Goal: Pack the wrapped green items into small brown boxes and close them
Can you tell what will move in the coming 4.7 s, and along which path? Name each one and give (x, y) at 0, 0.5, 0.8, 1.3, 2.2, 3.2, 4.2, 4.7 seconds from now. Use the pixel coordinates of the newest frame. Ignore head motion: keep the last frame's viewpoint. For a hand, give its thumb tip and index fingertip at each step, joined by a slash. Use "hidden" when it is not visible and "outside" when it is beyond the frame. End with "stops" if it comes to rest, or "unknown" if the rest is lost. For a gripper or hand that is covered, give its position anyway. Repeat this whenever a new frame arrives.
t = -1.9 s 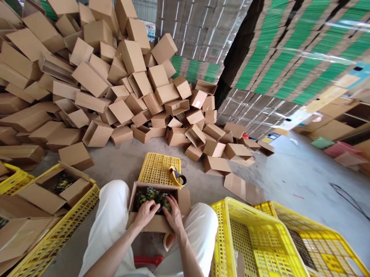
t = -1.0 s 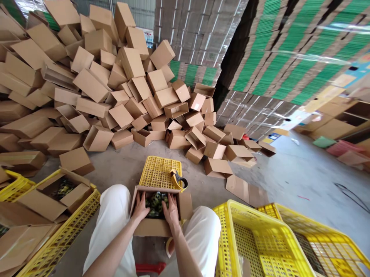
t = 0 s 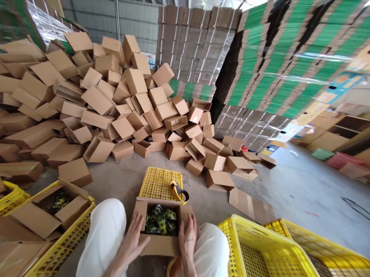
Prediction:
small brown cardboard box: (161, 227) (159, 223) (159, 223) (156, 217) (157, 216) (157, 219) stops
left hand: (144, 232)/(143, 214) (144, 227)/(143, 211) (142, 224)/(142, 208) (143, 207)/(144, 195) (137, 217)/(136, 193) (137, 212)/(141, 204) (139, 207)/(138, 205) (138, 206)/(137, 201)
right hand: (185, 222)/(188, 214) (184, 240)/(183, 223) (179, 249)/(181, 226) (174, 236)/(174, 229) (175, 210)/(180, 199) (170, 217)/(172, 209) (175, 214)/(176, 212) (174, 214)/(176, 211)

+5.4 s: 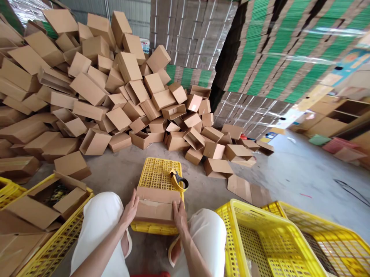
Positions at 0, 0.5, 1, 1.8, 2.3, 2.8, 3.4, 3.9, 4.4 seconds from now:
left hand: (139, 195)/(137, 188) (137, 194)/(138, 190) (146, 213)/(134, 190) (130, 192)/(128, 191) (130, 193)/(129, 190) unknown
right hand: (175, 200)/(178, 197) (181, 202)/(179, 203) (166, 220)/(178, 195) (190, 203)/(193, 197) (188, 203)/(193, 196) (187, 217)/(190, 200) (181, 207)/(195, 197) (184, 210)/(180, 189) (182, 211)/(174, 204)

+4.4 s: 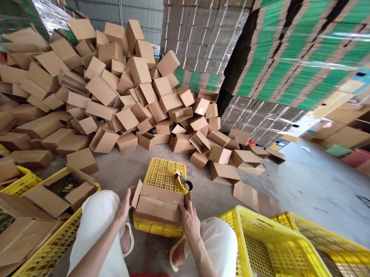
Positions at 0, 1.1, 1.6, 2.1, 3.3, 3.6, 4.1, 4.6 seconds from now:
left hand: (129, 189)/(136, 188) (145, 199)/(147, 193) (140, 193)/(139, 188) (135, 193)/(136, 192) unknown
right hand: (186, 213)/(178, 205) (175, 208)/(172, 201) (184, 206)/(186, 195) (185, 212)/(190, 203) (183, 208)/(183, 191) (191, 202)/(195, 196) (189, 203)/(188, 195) (187, 193)/(188, 196)

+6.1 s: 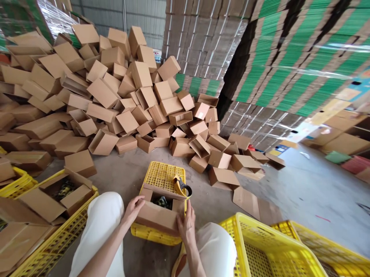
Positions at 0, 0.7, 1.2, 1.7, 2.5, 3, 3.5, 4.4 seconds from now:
plastic-wrapped green items: (162, 202) hidden hidden hidden (163, 202) (159, 212) (163, 213) (163, 213)
left hand: (144, 200)/(144, 198) (143, 201)/(144, 194) (144, 201)/(141, 194) (143, 203)/(140, 205) (135, 195)/(137, 198) (138, 213)/(140, 202) (144, 213)/(143, 194) (141, 199)/(141, 193)
right hand: (180, 215)/(187, 199) (177, 212)/(176, 210) (176, 209)/(176, 210) (177, 211)/(182, 202) (182, 215)/(181, 211) (171, 222)/(180, 203) (191, 222)/(198, 206) (181, 237)/(183, 217)

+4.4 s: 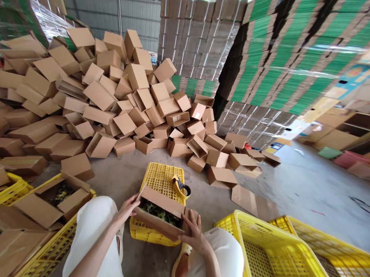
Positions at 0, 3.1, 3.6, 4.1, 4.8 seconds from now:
small brown cardboard box: (161, 214) (163, 215) (158, 216) (155, 209) (158, 213)
plastic-wrapped green items: (161, 213) (160, 213) (156, 214) (155, 206) (155, 208)
left hand: (140, 200)/(139, 194) (139, 203)/(142, 196) (146, 213)/(139, 195) (138, 218)/(143, 204) (151, 193)/(153, 191)
right hand: (180, 236)/(182, 217) (177, 213)/(177, 226) (176, 216)/(175, 229) (168, 229)/(171, 216) (167, 223)/(168, 217)

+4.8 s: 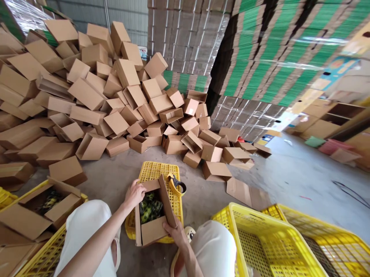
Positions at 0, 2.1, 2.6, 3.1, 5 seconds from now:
plastic-wrapped green items: (151, 207) hidden (156, 216) (156, 214) hidden
right hand: (163, 221)/(164, 215) (173, 202)/(176, 197) (176, 214)/(180, 222) (170, 222)/(175, 202) (177, 219)/(178, 206)

